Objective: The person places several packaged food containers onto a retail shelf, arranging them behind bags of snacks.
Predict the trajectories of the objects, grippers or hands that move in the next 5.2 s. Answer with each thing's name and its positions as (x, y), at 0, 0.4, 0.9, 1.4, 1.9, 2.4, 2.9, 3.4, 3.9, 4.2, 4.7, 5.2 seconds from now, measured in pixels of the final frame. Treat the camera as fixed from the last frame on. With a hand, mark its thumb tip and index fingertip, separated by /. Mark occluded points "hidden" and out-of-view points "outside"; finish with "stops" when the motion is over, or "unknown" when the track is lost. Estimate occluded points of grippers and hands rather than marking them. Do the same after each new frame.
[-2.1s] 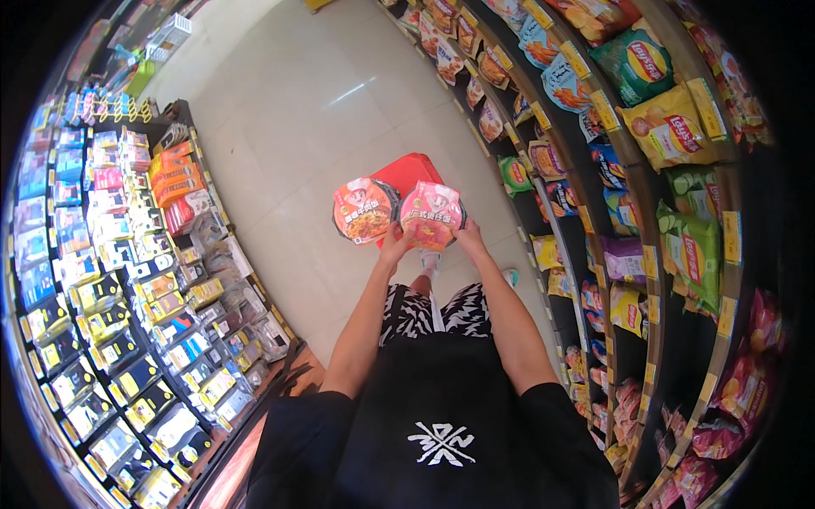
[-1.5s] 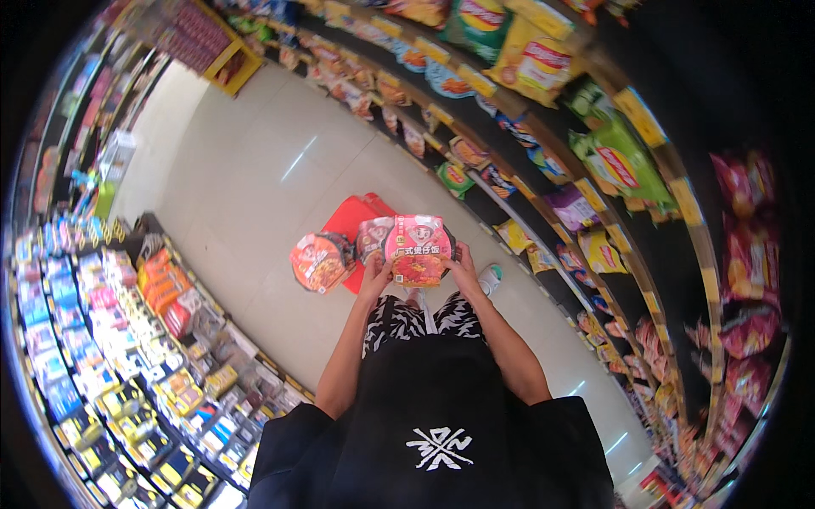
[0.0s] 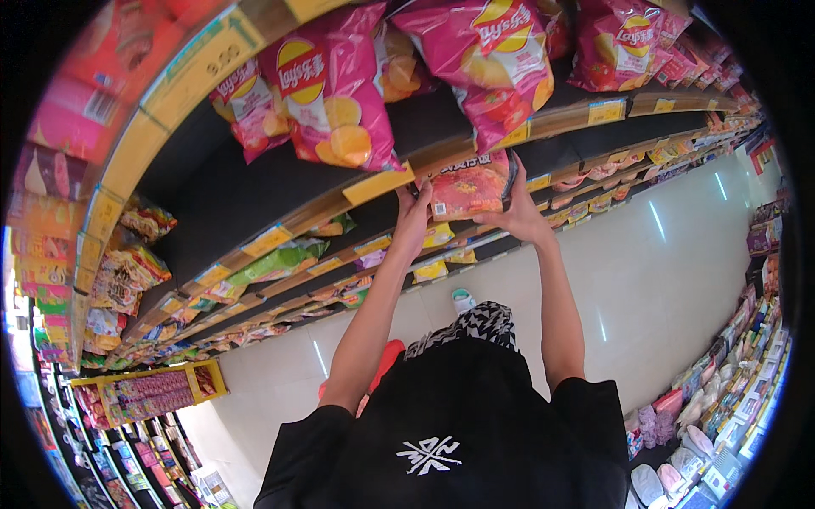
pink self-heating rice bowl: (469, 185) hidden hidden hidden hidden hidden hidden hidden (460, 165) (460, 165) hidden hidden
orange curry beef rice bowl: (331, 442) (331, 442) (331, 442) (331, 442) (331, 442) (338, 440) (354, 441) (345, 428) (335, 363) (387, 296) (457, 194) hidden
left hand: (426, 182)/(416, 172) (469, 171)/(469, 170) (402, 283)/(406, 265) (339, 408)/(342, 401) (356, 455)/(360, 455) (352, 452)/(360, 454) (364, 451)/(369, 450) (356, 443)/(360, 440) (320, 379)/(324, 384) (367, 317)/(359, 315) (408, 196)/(402, 186) (403, 153)/(408, 146)
right hand: (477, 217)/(513, 155) (487, 160)/(493, 140) (420, 254)/(424, 232) (372, 356)/(355, 352) (361, 415)/(352, 413) (349, 424)/(337, 408) (363, 421)/(365, 417) (361, 404)/(352, 400) (390, 388)/(367, 328) (428, 342)/(442, 266) (469, 234)/(515, 161) (476, 160)/(495, 134)

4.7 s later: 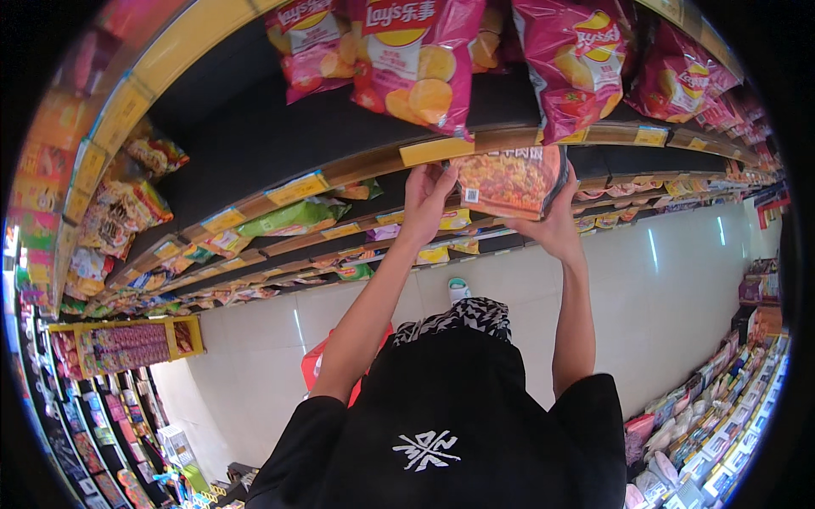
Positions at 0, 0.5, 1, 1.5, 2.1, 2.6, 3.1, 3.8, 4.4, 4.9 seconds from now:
orange curry beef rice bowl: (509, 178) hidden hidden hidden hidden (543, 129) (523, 106) (526, 107) hidden hidden
left hand: (452, 171)/(446, 160) (443, 130)/(447, 124) (482, 123)/(489, 119) (487, 123)/(494, 121) (477, 112)/(480, 105) (499, 106)/(501, 99) (474, 71)/(493, 85) (486, 77)/(495, 87) (405, 264)/(420, 256) (363, 328)/(376, 316)
right hand: (508, 221)/(561, 160) (521, 151)/(542, 131) (549, 141)/(552, 128) (560, 141)/(559, 134) (540, 136)/(563, 129) (539, 128)/(566, 126) (518, 117)/(552, 118) (525, 111)/(554, 109) (455, 241)/(455, 231) outside

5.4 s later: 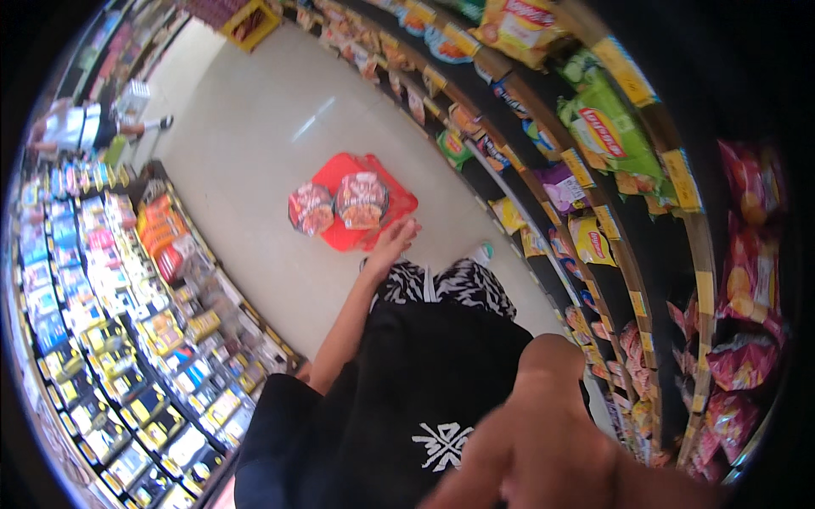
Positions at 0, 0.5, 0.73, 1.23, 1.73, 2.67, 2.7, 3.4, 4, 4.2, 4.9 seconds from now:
red braised beef rice bowl: (362, 201) (362, 201) (373, 202) (389, 215) (433, 217) (651, 278) (654, 278) (666, 279) stops
red braised beef rice bowl: (311, 209) (311, 209) (311, 209) (311, 209) (311, 209) (311, 209) (311, 209) (311, 209) (311, 209) (311, 209) (332, 201)
left hand: (410, 223)/(416, 221) (354, 223)/(353, 228) (358, 216)/(352, 222) (377, 232)/(367, 222) (404, 206)/(403, 213) (645, 227)/(640, 222) (650, 227)/(646, 221) (638, 244)/(636, 239) (389, 204)/(389, 210) (345, 219)/(345, 226) (315, 217)/(315, 225)
right hand: outside/(646, 455) (405, 213)/(412, 206) (403, 209)/(413, 203) (414, 223)/(423, 212) (461, 241)/(469, 230) (625, 309)/(659, 307) (632, 307)/(664, 306) (650, 303)/(659, 308) (503, 258)/(510, 248) (472, 244)/(476, 234) (364, 208)/(368, 198)

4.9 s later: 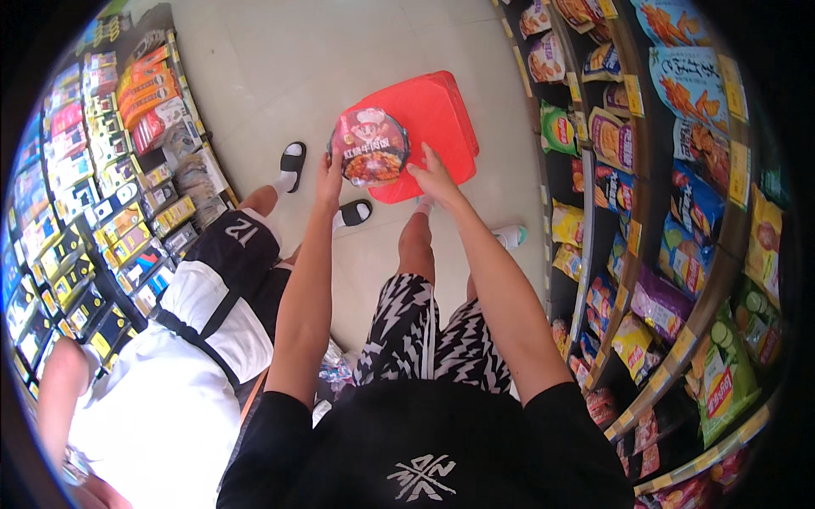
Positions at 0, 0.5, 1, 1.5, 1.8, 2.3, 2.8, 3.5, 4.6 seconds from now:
orange curry beef rice bowl: hidden hidden hidden hidden hidden hidden hidden (625, 498) outside
red braised beef rice bowl: (369, 146) (422, 177) (575, 330) (622, 473) (627, 508) (641, 499) stops
left hand: (335, 151)/(331, 154) (375, 176)/(378, 173) (488, 240)/(497, 232) (608, 422)/(638, 391) (629, 474)/(667, 450) (670, 471)/(679, 455) (608, 471)/(615, 460) (655, 486)/(674, 469) (635, 491)/(648, 476)
right hand: (411, 164)/(421, 147) (449, 187)/(457, 170) (549, 348)/(586, 313) (553, 458)/(604, 431) (584, 482)/(609, 475) (641, 468)/(642, 473) (614, 475)/(616, 477) (636, 493)/(643, 485) (602, 499)/(606, 494)

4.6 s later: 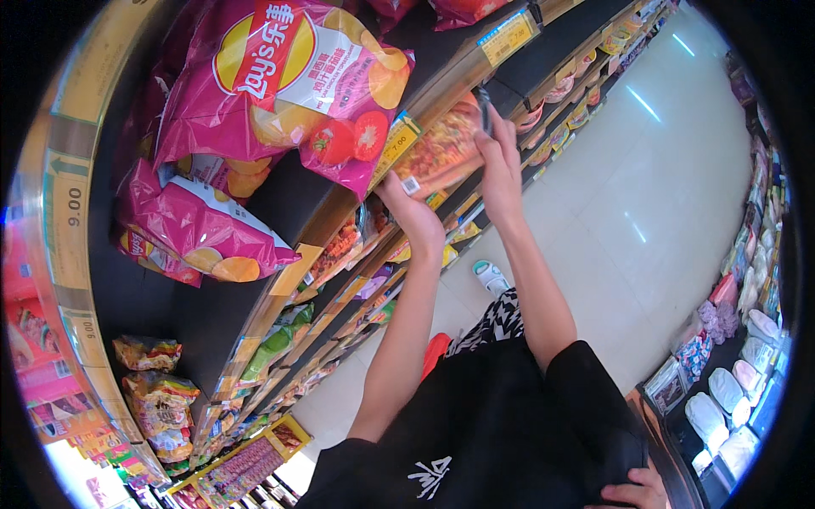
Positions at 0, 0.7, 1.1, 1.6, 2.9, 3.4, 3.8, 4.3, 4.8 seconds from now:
orange curry beef rice bowl: (436, 146) (454, 287) (397, 352) (393, 397) (404, 420) stops
red braised beef rice bowl: (335, 251) (335, 251) (335, 251) (335, 251) (335, 251) (335, 251) (345, 242) (354, 267) (360, 343)
left hand: (387, 169)/(379, 151) (443, 308)/(425, 287) (408, 361)/(403, 354) (407, 403)/(409, 399) (401, 378)/(398, 373) (369, 341)/(360, 322) (326, 257)/(311, 238) (321, 263)/(300, 246) (360, 351)/(338, 336)
right hand: (482, 134)/(487, 107) (506, 284)/(516, 240) (429, 329)/(427, 309) (407, 368)/(404, 359) (396, 361)/(392, 353) (389, 285)/(383, 276) (402, 188)/(396, 157) (374, 213)/(381, 172) (398, 313)/(398, 282)

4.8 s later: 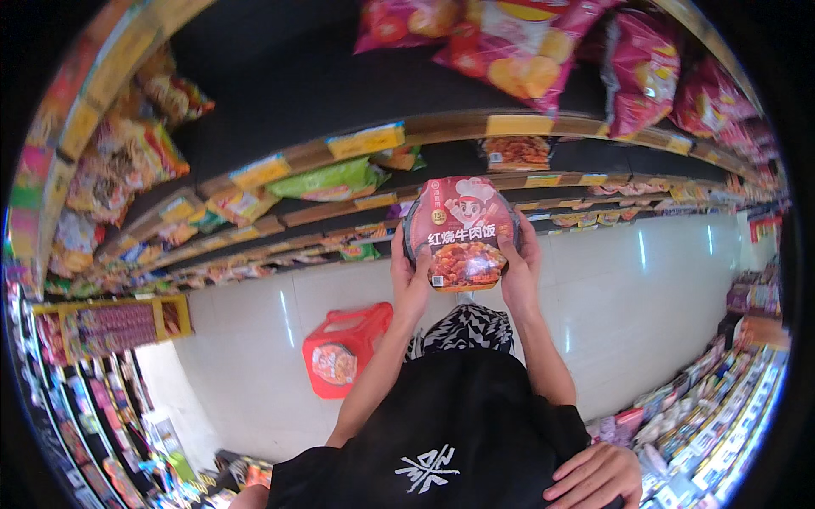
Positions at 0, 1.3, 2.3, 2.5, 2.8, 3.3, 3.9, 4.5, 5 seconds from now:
red braised beef rice bowl: (516, 153) (516, 153) (516, 153) (516, 153) (516, 153) (516, 153) (513, 149) (522, 168) (460, 260)
red braised beef rice bowl: (461, 234) (334, 361) (314, 383) stops
left hand: (428, 247)/(406, 221) (330, 375)/(331, 372) (317, 396)/(323, 405) (333, 394)/(337, 407) (401, 348)/(404, 348) (419, 255)/(419, 241) (478, 146)/(457, 128) (477, 160)/(462, 145) (428, 279)/(419, 268)
right hand: (504, 232)/(512, 210) (340, 340)/(341, 331) (334, 361)/(342, 347) (388, 335)/(392, 322) (453, 279)/(458, 273) (487, 249)/(484, 247) (539, 145)/(543, 133) (547, 182)/(560, 159) (490, 268)/(498, 251)

